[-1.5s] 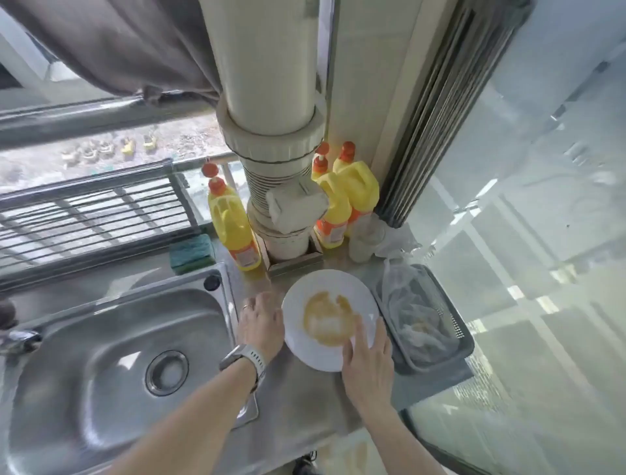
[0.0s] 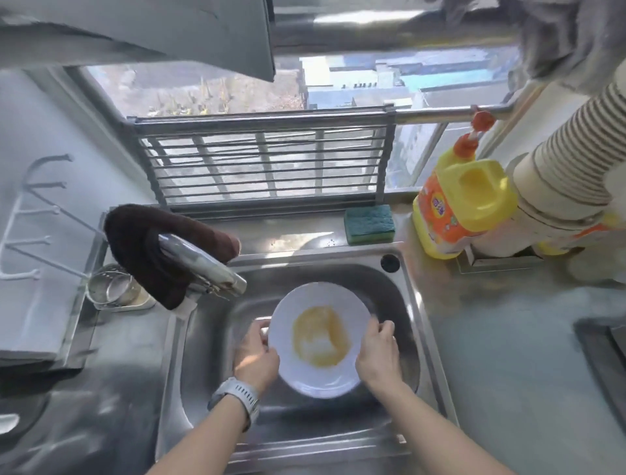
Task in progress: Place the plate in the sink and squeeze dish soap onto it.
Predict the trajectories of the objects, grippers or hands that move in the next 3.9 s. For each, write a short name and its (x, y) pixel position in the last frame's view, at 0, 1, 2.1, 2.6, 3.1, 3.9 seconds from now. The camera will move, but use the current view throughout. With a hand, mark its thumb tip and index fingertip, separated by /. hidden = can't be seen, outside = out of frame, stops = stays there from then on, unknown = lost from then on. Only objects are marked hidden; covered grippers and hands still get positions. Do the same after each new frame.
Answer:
white plate: (320, 339) (338, 339) stops
yellow dish soap bottle: (462, 204) (462, 204) (337, 306) (247, 389) (260, 378) (277, 368)
left hand: (274, 349)/(278, 325) (373, 279)/(369, 264) (338, 322)/(333, 298) (214, 428)/(224, 405) (243, 388)/(244, 388) (268, 373)/(267, 376)
right hand: (369, 352)/(372, 321) (435, 277)/(439, 257) (397, 227)/(387, 234) (266, 367)/(256, 372) (278, 356)/(270, 355) (304, 346)/(296, 346)

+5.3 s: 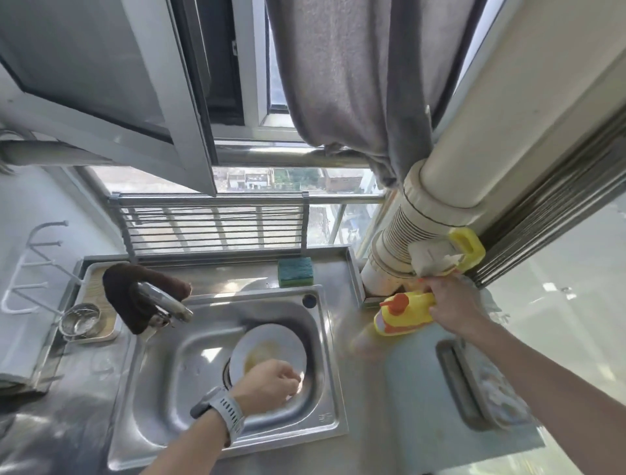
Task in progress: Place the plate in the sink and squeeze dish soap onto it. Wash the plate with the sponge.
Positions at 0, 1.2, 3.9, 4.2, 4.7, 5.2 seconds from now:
yellow dish soap bottle: (407, 311) (423, 310) (395, 324) stops
green sponge: (295, 271) (295, 271) (217, 348) (259, 366) (269, 378) (251, 381)
left hand: (297, 379)/(302, 384) (258, 354)/(256, 360) (192, 341)/(192, 344) (227, 362)/(224, 371) (236, 382)/(232, 380) (235, 383)/(232, 381)
right hand: (431, 309)/(422, 295) (393, 309)/(417, 280) (198, 329)/(207, 336) (239, 358)/(249, 360) (274, 405)/(281, 378) (260, 385)/(251, 364)

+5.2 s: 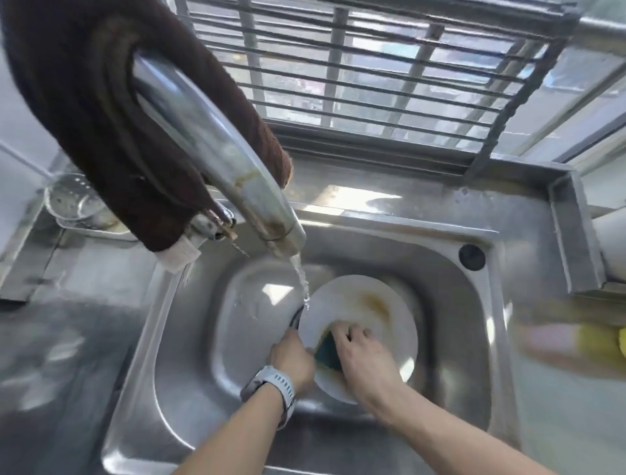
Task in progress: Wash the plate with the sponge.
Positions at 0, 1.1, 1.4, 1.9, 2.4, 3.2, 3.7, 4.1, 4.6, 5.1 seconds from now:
white plate: (358, 335) (354, 339) (354, 334) (359, 336) (349, 336) (342, 332) (350, 336) (335, 340) (330, 337) (351, 339)
green sponge: (331, 350) (352, 349) (363, 335) (326, 335) (357, 312) (350, 350) (316, 305) (323, 295) (343, 345) (299, 304)
left hand: (307, 346)/(301, 339) (304, 347)/(302, 335) (305, 347)/(301, 337) (309, 344)/(309, 332) (300, 334)/(307, 331) (286, 294)/(303, 305) (280, 289)/(298, 299) (268, 293)/(290, 305) (265, 288)/(288, 297) (268, 292)/(291, 309)
right hand: (349, 365)/(338, 327) (357, 363)/(353, 330) (369, 345)/(370, 311) (324, 358)/(331, 323) (354, 321)/(363, 299) (346, 360)/(350, 319) (313, 320)/(314, 283) (321, 306)/(323, 269) (338, 352)/(342, 310) (294, 314)/(294, 280)

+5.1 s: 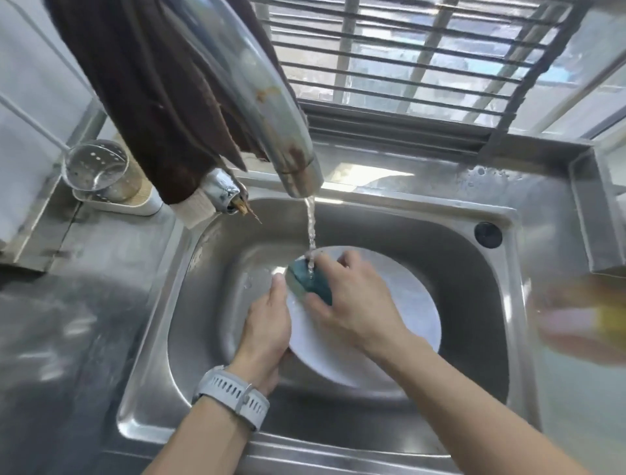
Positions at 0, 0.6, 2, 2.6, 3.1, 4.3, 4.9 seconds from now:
white plate: (363, 317) (341, 302) (344, 315) (344, 315) (338, 318) (344, 327) (351, 302)
green sponge: (310, 280) (335, 318) (378, 310) (371, 284) (383, 324) (352, 284) (342, 288)
left hand: (279, 268)/(302, 288) (270, 260)/(293, 266) (282, 273)/(305, 287) (280, 271)/(302, 278) (262, 268)/(301, 291) (276, 282)/(301, 297) (282, 278)/(308, 287)
right hand: (305, 289)/(305, 256) (332, 335)/(334, 288) (377, 319)/(381, 285) (367, 288)/(379, 264) (376, 332)/(378, 297) (350, 291)/(357, 261) (337, 296)/(343, 262)

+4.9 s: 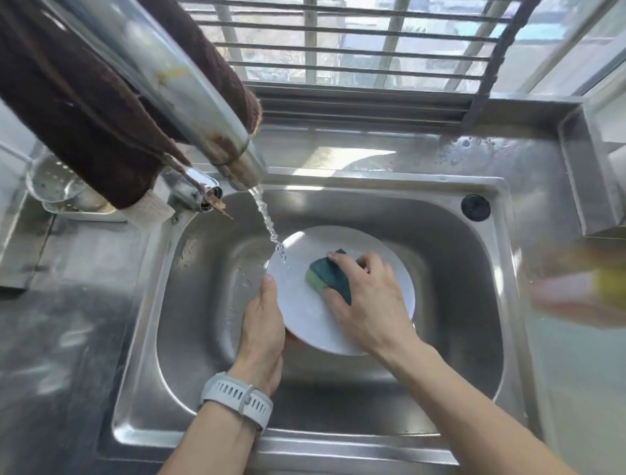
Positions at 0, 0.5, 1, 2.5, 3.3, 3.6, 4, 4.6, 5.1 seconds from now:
white plate: (340, 290) (308, 289) (312, 267) (292, 305) (307, 295) (315, 293) (315, 287) (335, 307) (303, 286)
green sponge: (330, 277) (403, 288) (389, 273) (348, 249) (277, 312) (271, 305) (363, 316) (264, 277) (322, 255)
left hand: (268, 273)/(296, 278) (257, 297)/(244, 270) (268, 294)/(289, 306) (262, 304)/(261, 281) (242, 266)/(298, 276) (257, 259)/(298, 281) (248, 281)/(264, 279) (258, 294)/(271, 287) (246, 270)/(269, 276)
right hand: (325, 285)/(329, 251) (391, 287)/(397, 267) (379, 270)/(384, 247) (341, 246)/(350, 235) (267, 329)/(272, 283) (259, 327)/(263, 281) (356, 336)/(363, 291) (261, 298)/(261, 257) (314, 262)/(327, 236)

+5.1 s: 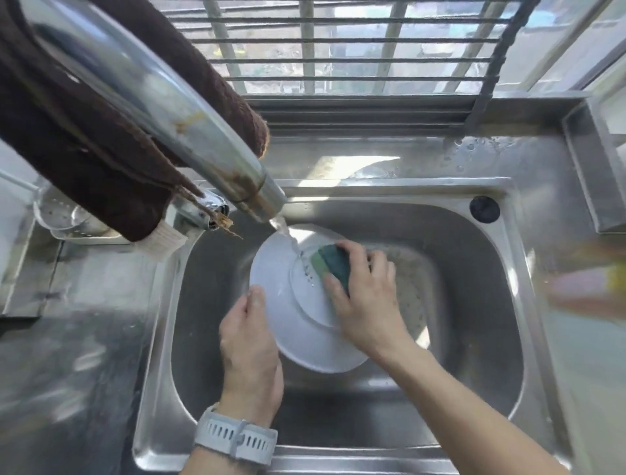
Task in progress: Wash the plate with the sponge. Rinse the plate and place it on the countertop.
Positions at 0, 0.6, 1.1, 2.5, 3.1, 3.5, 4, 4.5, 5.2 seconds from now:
white plate: (315, 299) (334, 300) (310, 302) (337, 296) (314, 324) (344, 301) (312, 316) (335, 298) (343, 289)
green sponge: (333, 266) (390, 328) (422, 311) hidden (412, 279) stops
left hand: (257, 285)/(281, 290) (308, 315)/(301, 305) (260, 299)/(263, 289) (282, 265)/(291, 282) (257, 305)/(256, 298) (281, 290)/(295, 294) (248, 283)/(251, 277) (254, 283)/(287, 302) (294, 274)/(304, 267)
right hand: (325, 273)/(336, 246) (373, 295)/(349, 279) (410, 267)/(413, 281) (391, 288)/(398, 243) (363, 309)/(358, 301) (398, 268)/(385, 258) (370, 312)/(359, 311) (377, 271)/(367, 263) (422, 329)/(396, 301)

